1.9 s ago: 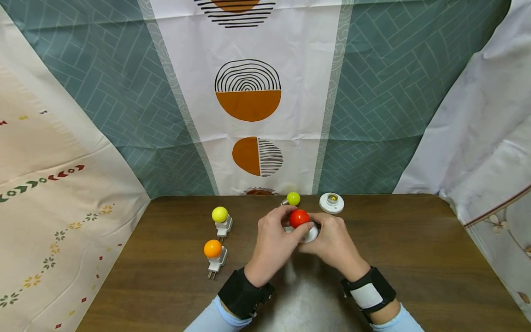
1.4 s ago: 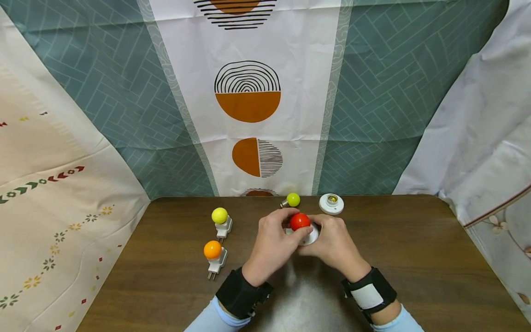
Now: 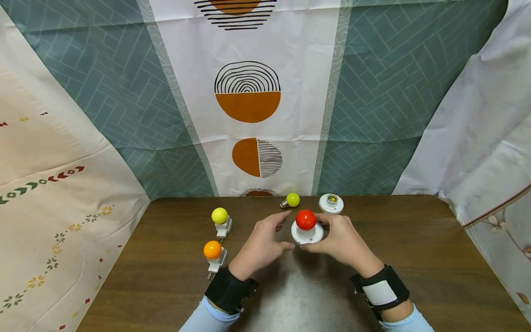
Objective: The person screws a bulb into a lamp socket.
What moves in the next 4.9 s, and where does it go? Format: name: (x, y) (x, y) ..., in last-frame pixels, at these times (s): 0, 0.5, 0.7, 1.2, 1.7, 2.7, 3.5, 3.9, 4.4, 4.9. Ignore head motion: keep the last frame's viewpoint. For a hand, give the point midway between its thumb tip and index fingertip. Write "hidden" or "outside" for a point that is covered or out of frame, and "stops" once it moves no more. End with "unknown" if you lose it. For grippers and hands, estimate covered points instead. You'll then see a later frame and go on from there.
red light bulb: (306, 219) (304, 224) (305, 228) (303, 233) (290, 227) (250, 212) stops
round white lamp socket: (307, 233) (306, 236) (306, 240) (305, 243) (295, 238) (256, 221) (254, 222) (254, 222) stops
left hand: (291, 229) (301, 234) (303, 237) (301, 240) (291, 237) (252, 224) (250, 227) (248, 228) (243, 226) (258, 205)
right hand: (302, 234) (298, 237) (298, 240) (297, 243) (300, 233) (304, 230) (306, 229) (312, 222) (316, 220) (318, 217)

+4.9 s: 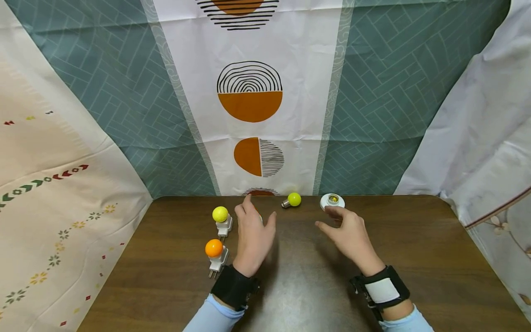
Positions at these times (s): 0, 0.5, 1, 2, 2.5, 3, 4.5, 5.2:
round white lamp socket: (333, 202) (333, 202) (331, 202) (331, 202) (331, 203) (335, 209) (327, 221) (327, 223)
left hand: (260, 204) (280, 213) (282, 221) (283, 223) (284, 223) (283, 220) (295, 200) (299, 203)
right hand: (319, 216) (332, 207) (334, 204) (329, 207) (329, 208) (334, 211) (325, 222) (324, 224)

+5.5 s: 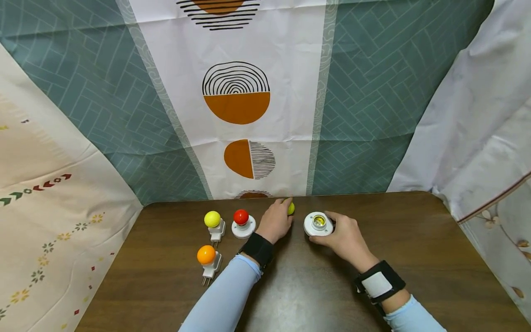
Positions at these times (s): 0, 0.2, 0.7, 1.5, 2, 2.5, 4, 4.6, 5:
yellow-green light bulb: (290, 208) (290, 213) (288, 213) (278, 214) (291, 223) (297, 228) stops
round white lamp socket: (319, 225) (318, 225) (316, 227) (307, 233) (306, 233) (305, 237) stops
left hand: (290, 208) (288, 212) (287, 212) (282, 211) (294, 222) (301, 228) stops
right hand: (315, 226) (315, 227) (313, 229) (304, 234) (301, 233) (296, 237) stops

